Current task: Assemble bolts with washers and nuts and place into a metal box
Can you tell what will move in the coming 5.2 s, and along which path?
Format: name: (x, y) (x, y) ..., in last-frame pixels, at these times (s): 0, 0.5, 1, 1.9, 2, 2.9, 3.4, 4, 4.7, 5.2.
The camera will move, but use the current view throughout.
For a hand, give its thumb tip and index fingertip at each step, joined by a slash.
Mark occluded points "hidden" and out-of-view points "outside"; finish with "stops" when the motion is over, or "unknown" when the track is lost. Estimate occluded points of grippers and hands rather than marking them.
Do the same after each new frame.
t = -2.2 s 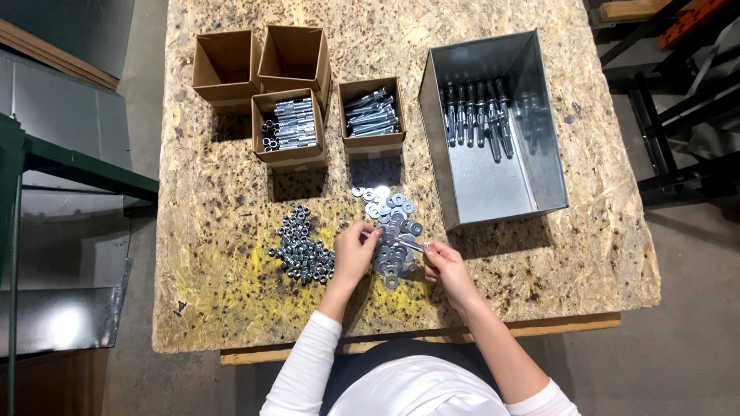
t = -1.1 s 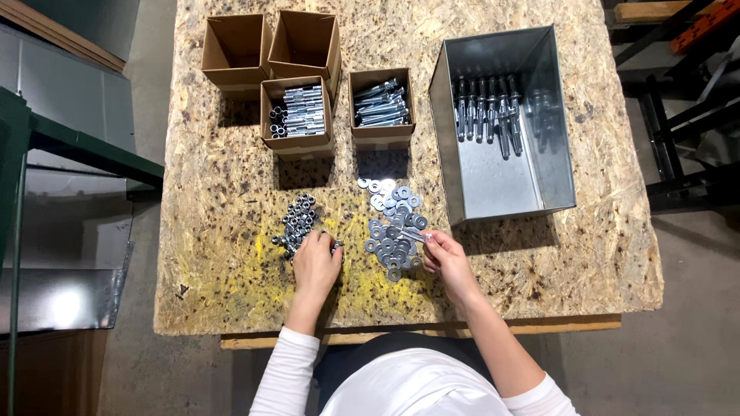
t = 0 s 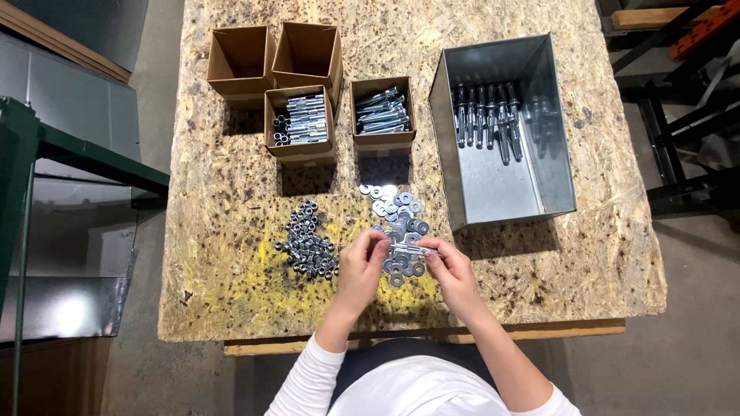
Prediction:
steel bolt with sleeve: (412, 250) (409, 250) (415, 243) (416, 238) (417, 238) (417, 242) (416, 246) (476, 161) (484, 153) (488, 148)
steel hex nut: (385, 244) hidden hidden (396, 235) (397, 236) (398, 237) hidden hidden hidden hidden
left hand: (385, 241)/(390, 245) (378, 228)/(386, 259) (385, 229)/(397, 249) (395, 233)/(400, 231) (397, 238)/(406, 225) (397, 235)/(399, 241) (402, 235)/(393, 259) (400, 223)/(406, 237) (368, 244)/(374, 255) (359, 242)/(366, 252)
right hand: (429, 252)/(415, 246) (428, 250)/(415, 243) (431, 246)/(420, 240) (435, 240)/(421, 240) (436, 240)/(422, 238) (435, 244)/(422, 238) (431, 247)/(421, 245) (468, 182)/(474, 177) (481, 150)/(500, 140) (513, 123)/(521, 129)

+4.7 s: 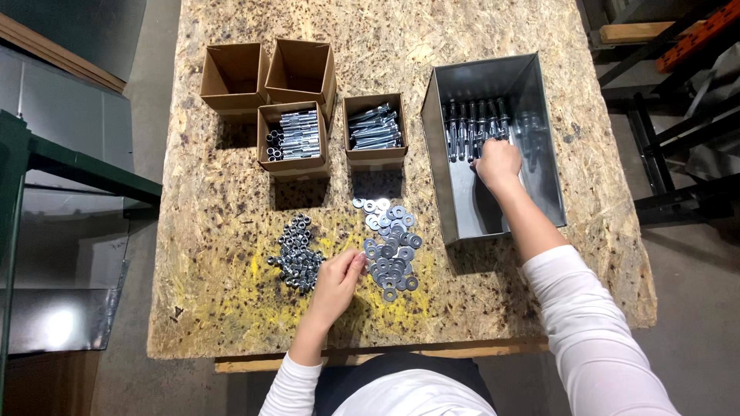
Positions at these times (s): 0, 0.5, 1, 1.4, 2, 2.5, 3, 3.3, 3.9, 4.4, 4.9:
steel bolt: hidden hidden hidden hidden (391, 100) (426, 176) (385, 251) (381, 259) (398, 257) (408, 252) (396, 250)
steel tube sleeve: hidden hidden hidden hidden hidden (296, 126) (347, 208) (351, 228) (393, 256) (404, 250) (393, 248)
left hand: (362, 258)/(368, 270) (353, 256)/(360, 266) (357, 238)/(359, 241) (329, 223)/(333, 223) (301, 149)/(301, 142) (305, 136)/(300, 129) (348, 213)/(338, 190) (357, 236)/(344, 212) (387, 250)/(393, 242) (386, 251)/(380, 249) (381, 248)/(382, 238)
right hand: (474, 163)/(492, 153) (504, 137)/(513, 143) (415, 117)/(415, 109) (378, 114)/(376, 112) (411, 100)/(411, 97) (441, 199)/(430, 194) (397, 277)/(391, 259) (396, 277)/(389, 264) (410, 260)/(402, 246) (423, 260)/(415, 250) (412, 257)/(403, 247)

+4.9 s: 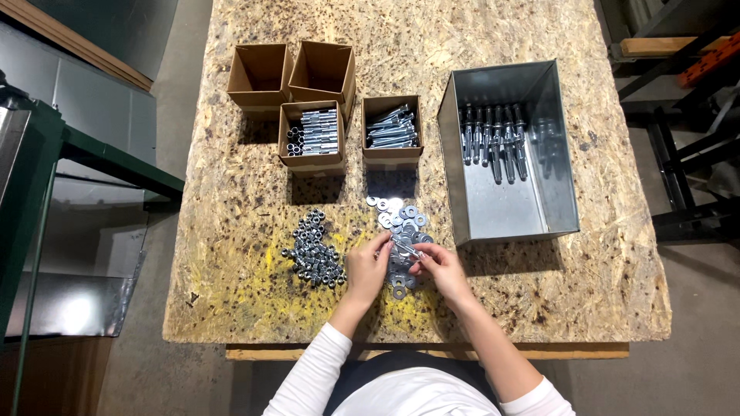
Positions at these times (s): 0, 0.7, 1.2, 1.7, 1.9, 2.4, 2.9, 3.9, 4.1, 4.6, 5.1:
steel bolt: (408, 250) (405, 237) (398, 237) (395, 231) (397, 226) (402, 225) (402, 225) (404, 228) (406, 229) (412, 228) (419, 229)
steel tube sleeve: (405, 247) (402, 236) (397, 237) (396, 231) (398, 226) (402, 225) (402, 225) (404, 228) (406, 229) (412, 228) (419, 229)
steel hex nut: hidden hidden (359, 232) (373, 236) (374, 234) (385, 226) (386, 228) (386, 231) (389, 233) (394, 232) hidden
left hand: (393, 246)/(395, 236) (345, 263)/(341, 252) (366, 240)/(361, 234) (383, 242)/(373, 233) (384, 240)/(372, 231) (386, 233)/(388, 224) (388, 233)/(385, 230) (388, 234)/(385, 222) (388, 237)/(387, 233) (394, 238)/(395, 230) (393, 231)/(394, 244)
right hand: (424, 257)/(415, 247) (419, 244)/(411, 234) (412, 241)/(403, 231) (408, 231)/(404, 209) (408, 225)/(413, 210) (415, 226)/(415, 213) (418, 228)/(416, 214) (419, 228)/(419, 212) (420, 230)/(421, 214) (425, 230)/(427, 214) (430, 228)/(435, 208)

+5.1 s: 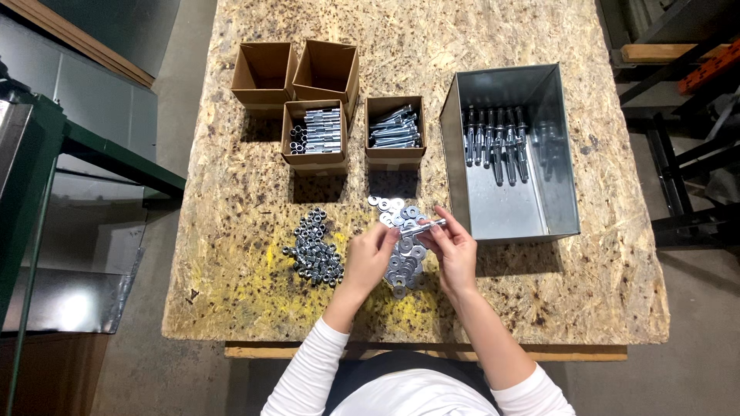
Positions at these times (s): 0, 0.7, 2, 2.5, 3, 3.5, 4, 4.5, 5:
steel bolt: (422, 228) (431, 240) hidden hidden hidden hidden hidden hidden hidden
steel tube sleeve: (422, 228) (431, 240) hidden hidden hidden hidden hidden hidden hidden
steel bolt: hidden hidden hidden hidden hidden (400, 116) (449, 169) (456, 199) (416, 229)
steel tube sleeve: hidden hidden hidden hidden hidden hidden hidden (331, 118) (372, 198)
left hand: (396, 230)/(396, 243) (414, 232)/(409, 247) (388, 242)/(389, 255) (380, 239)/(383, 244) (332, 207)/(337, 206) (316, 142)/(314, 130) (323, 134)/(318, 122) (335, 131)/(331, 127) (374, 202)/(360, 182)
right hand: (434, 227)/(439, 207) (448, 249)/(438, 239) (479, 169)/(495, 167) (463, 118)/(472, 122) (408, 113)/(406, 110) (421, 113)/(421, 111) (471, 185)/(473, 176) (470, 227)/(464, 211) (419, 258)/(415, 242)

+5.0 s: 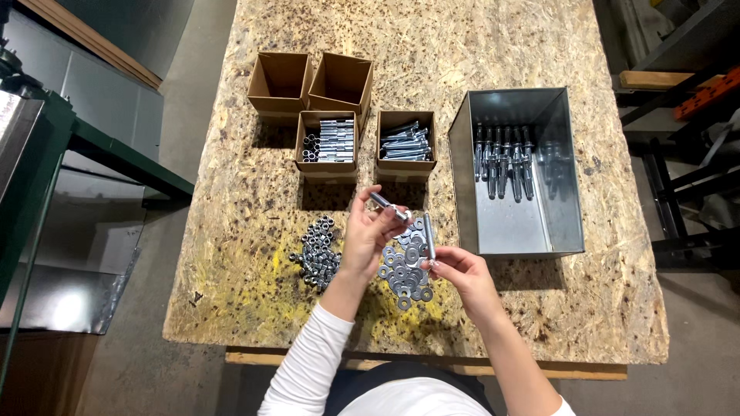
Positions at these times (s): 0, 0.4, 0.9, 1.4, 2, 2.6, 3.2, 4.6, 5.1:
steel bolt: (429, 238) (439, 234) (437, 248) (421, 250) (437, 259) (411, 257) (404, 253) (413, 237) (410, 239)
steel tube sleeve: (387, 206) (407, 222) (399, 239) (417, 247) (435, 257) (409, 256) (403, 253) (413, 237) (410, 239)
flat steel washer: hidden hidden hidden hidden (409, 253) (395, 249) (392, 250) hidden hidden
left hand: (390, 210)/(376, 189) (405, 231)/(412, 218) (402, 244)/(411, 238) (424, 261)/(423, 231) (415, 261)/(407, 253) (394, 252)/(391, 250) (342, 255)/(338, 248) (386, 246)/(391, 254) (390, 245)/(389, 250)
right hand: (431, 266)/(427, 251) (445, 262)/(444, 246) (459, 262)/(450, 251) (435, 258)/(424, 251) (451, 271)/(441, 270) (424, 261)/(415, 259) (418, 260)/(409, 253) (423, 238)/(421, 227) (426, 237)/(424, 222)

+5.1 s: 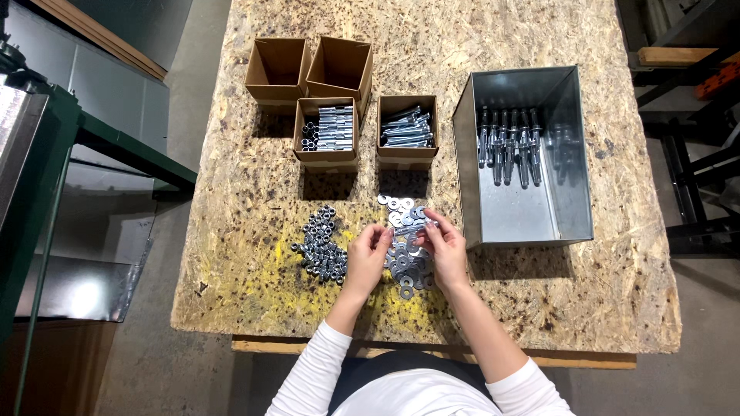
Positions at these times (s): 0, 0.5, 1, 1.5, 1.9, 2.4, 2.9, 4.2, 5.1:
steel bolt: (413, 228) (416, 228) (416, 230) (415, 232) (415, 234) (413, 236) (413, 236) (417, 237) (427, 256)
steel tube sleeve: (413, 228) (416, 228) (416, 230) (415, 232) (415, 234) (413, 236) (413, 236) (417, 237) (426, 256)
left hand: (392, 234)/(391, 240) (395, 236)/(394, 229) (405, 241)/(395, 233) (402, 239)/(405, 237) (405, 241)/(402, 221) (394, 234)/(393, 232) (397, 244)/(402, 236) (395, 239)/(394, 251) (411, 244)/(409, 254)
right hand: (429, 225)/(427, 211) (432, 225)/(433, 210) (433, 229)/(431, 214) (432, 232)/(428, 220) (431, 232)/(426, 223) (430, 234)/(425, 224) (429, 235)/(425, 225) (434, 237)/(432, 224) (435, 266)/(432, 256)

